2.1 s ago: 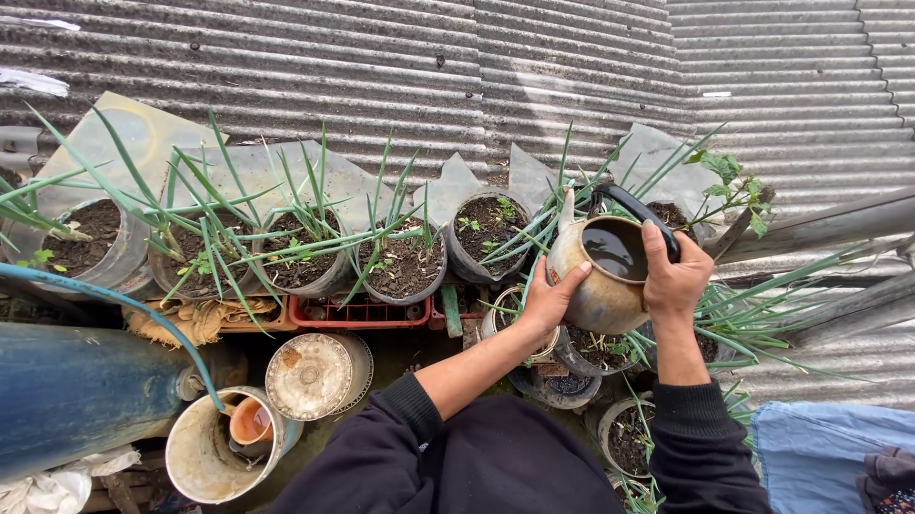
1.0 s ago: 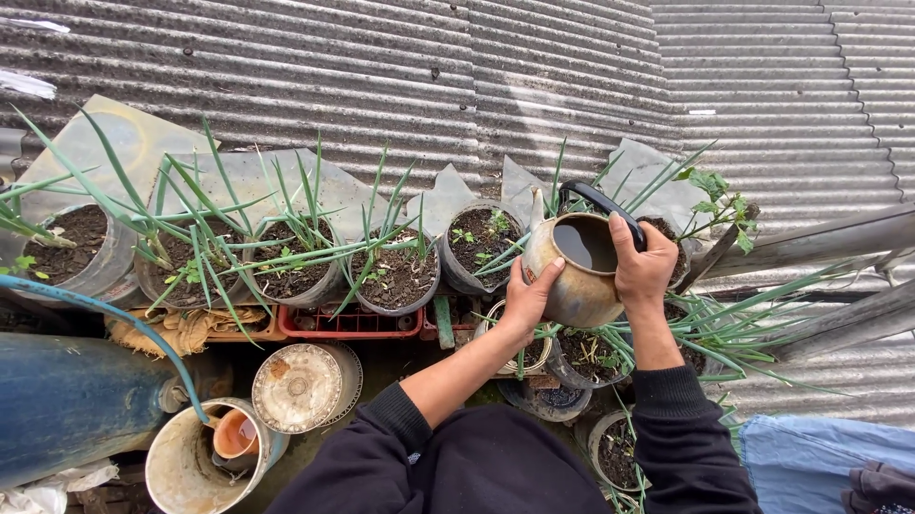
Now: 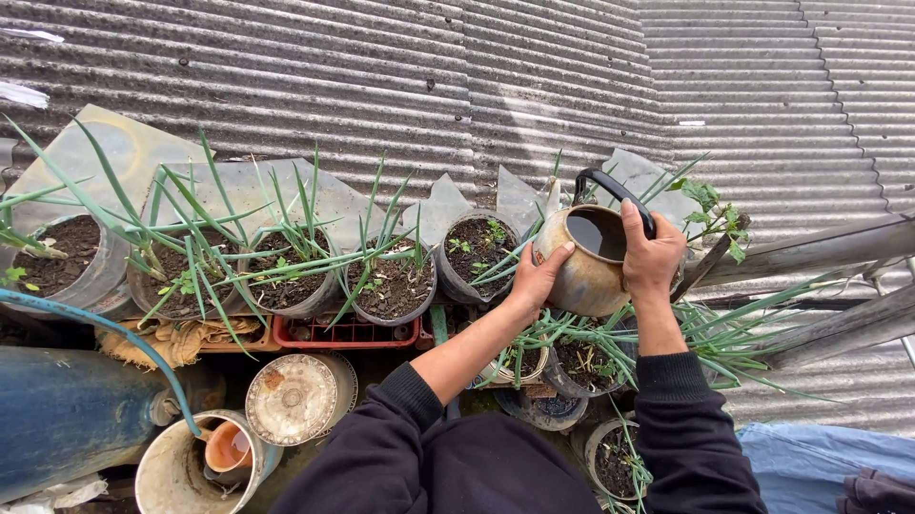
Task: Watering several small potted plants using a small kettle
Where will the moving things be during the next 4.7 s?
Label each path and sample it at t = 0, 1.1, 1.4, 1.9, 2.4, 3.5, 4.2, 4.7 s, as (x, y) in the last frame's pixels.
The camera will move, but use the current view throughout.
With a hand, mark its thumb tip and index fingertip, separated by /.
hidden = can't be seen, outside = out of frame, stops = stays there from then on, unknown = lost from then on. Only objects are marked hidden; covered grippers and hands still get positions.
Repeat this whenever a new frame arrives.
weathered metal kettle with black handle: (589, 257) (601, 303) (595, 299) (575, 282) (570, 273) (561, 250) (570, 251) (546, 262)
left hand: (575, 241)/(532, 240) (596, 296)/(545, 283) (588, 293)/(538, 279) (561, 279)/(515, 270) (555, 269)/(510, 262) (547, 242)/(506, 241) (556, 238)/(519, 237) (529, 255)/(490, 257)
right hand: (622, 204)/(627, 238) (641, 264)/(645, 301) (631, 256)/(636, 292) (607, 239)/(619, 274) (604, 223)/(613, 256) (586, 200)/(596, 234) (596, 199)/(604, 233) (566, 212)/(579, 245)

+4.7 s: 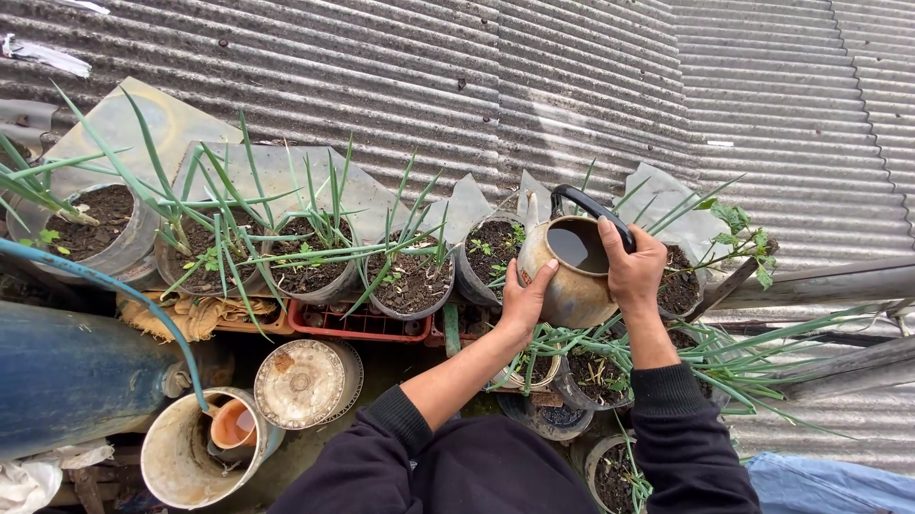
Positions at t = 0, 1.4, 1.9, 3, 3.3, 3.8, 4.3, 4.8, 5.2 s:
weathered metal kettle with black handle: (573, 268) (565, 286) (567, 301) (576, 264) (592, 261) (612, 293) (602, 324) (614, 333) (606, 338)
left hand: (558, 260)/(515, 259) (553, 282)/(508, 273) (551, 297)/(507, 288) (560, 251)/(518, 250) (578, 246)/(537, 244) (600, 280)/(557, 270) (596, 315)/(546, 300) (607, 324)/(554, 305) (602, 332)/(547, 312)
right hand: (599, 220)/(609, 254) (587, 244)/(597, 277) (588, 262)/(599, 293) (597, 217)/(604, 246) (615, 214)/(620, 247) (643, 253)/(645, 288) (634, 289)/(641, 323) (644, 301)/(652, 336) (639, 310)/(647, 345)

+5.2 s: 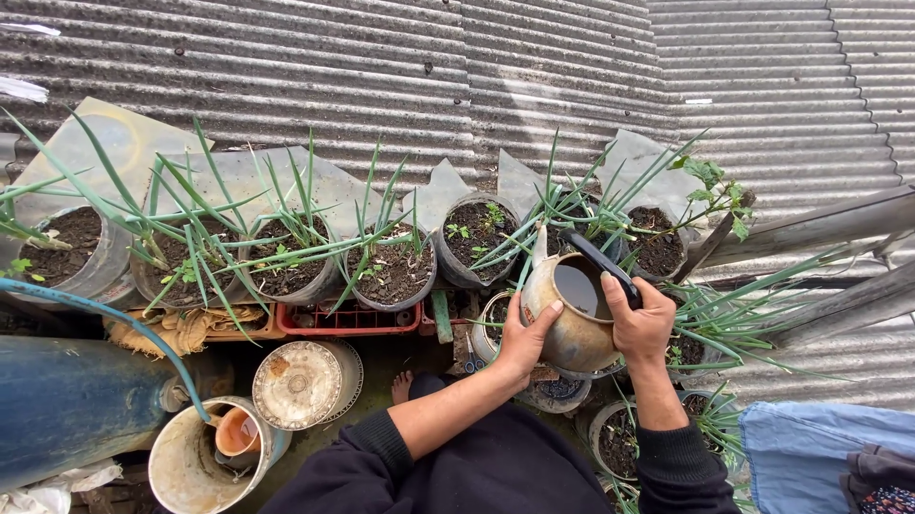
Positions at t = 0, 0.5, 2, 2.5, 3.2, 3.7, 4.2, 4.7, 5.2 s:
weathered metal kettle with black handle: (576, 307) (555, 302) (572, 248) (560, 240) (549, 255) (559, 276) (554, 289) (582, 306) (626, 319)
left hand: (567, 301)/(518, 288) (546, 298)/(500, 286) (555, 236)/(517, 237) (545, 226)/(506, 229) (532, 249)/(493, 251) (544, 269)/(500, 263) (543, 286)/(497, 277) (576, 309)/(522, 289) (622, 311)/(559, 297)
right hand: (606, 276)/(617, 309) (580, 269)/(592, 297) (594, 196)/(603, 228) (576, 187)/(588, 221) (568, 208)/(580, 238) (577, 232)/(590, 265) (572, 250)/(584, 279) (627, 273)/(633, 305) (672, 295)/(676, 318)

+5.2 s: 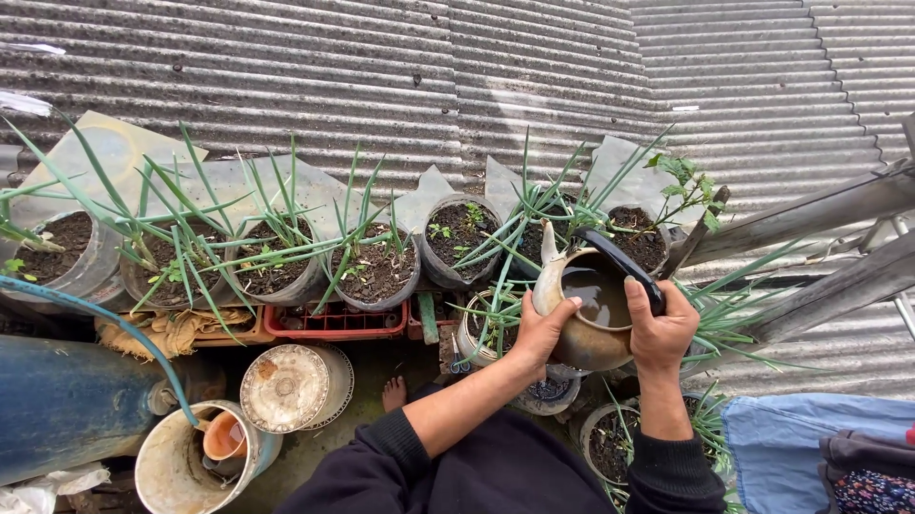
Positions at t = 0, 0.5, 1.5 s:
weathered metal kettle with black handle: (590, 306) (603, 301) (559, 250)
left hand: (584, 295)/(530, 288) (599, 296)/(540, 290) (529, 260)/(504, 241)
right hand: (633, 279)/(638, 302) (648, 265)/(646, 298) (599, 192)/(604, 229)

